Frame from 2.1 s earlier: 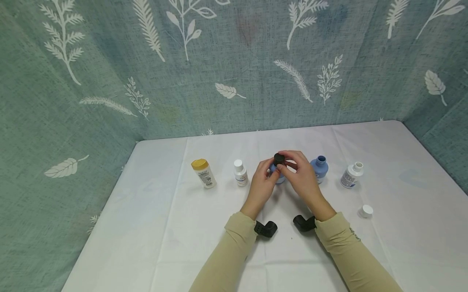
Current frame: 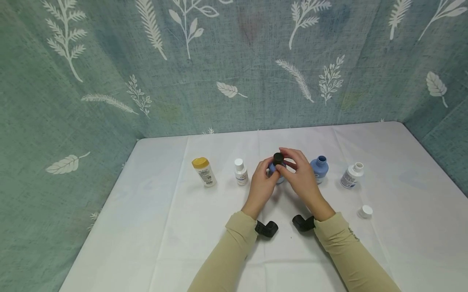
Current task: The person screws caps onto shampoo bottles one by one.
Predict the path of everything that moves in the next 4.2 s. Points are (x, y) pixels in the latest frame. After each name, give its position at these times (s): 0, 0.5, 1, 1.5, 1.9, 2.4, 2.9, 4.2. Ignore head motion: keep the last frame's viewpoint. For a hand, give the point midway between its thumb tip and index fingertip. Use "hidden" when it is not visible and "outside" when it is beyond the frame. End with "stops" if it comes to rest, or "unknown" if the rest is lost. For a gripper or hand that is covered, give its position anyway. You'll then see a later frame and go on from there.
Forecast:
black screw cap: hidden hidden hidden hidden (323, 210) (323, 210) (323, 210) (316, 203)
left hand: (269, 163) (268, 162) (269, 153) (280, 152) (296, 149) (311, 154) (308, 162) (309, 166)
right hand: (269, 157) (270, 155) (281, 147) (305, 141) (326, 144) (320, 170) (312, 193) (306, 199)

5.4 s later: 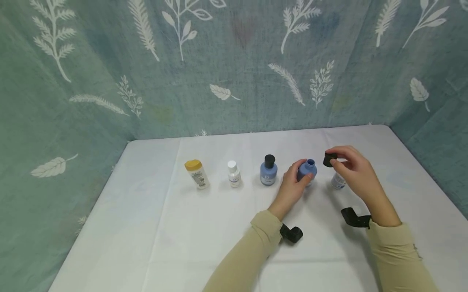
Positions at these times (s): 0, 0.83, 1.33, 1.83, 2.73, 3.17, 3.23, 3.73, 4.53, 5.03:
black screw cap: (330, 159) (319, 154) (314, 156) (309, 158) (308, 161) stops
right hand: (319, 155) (307, 151) (304, 153) (298, 157) stops

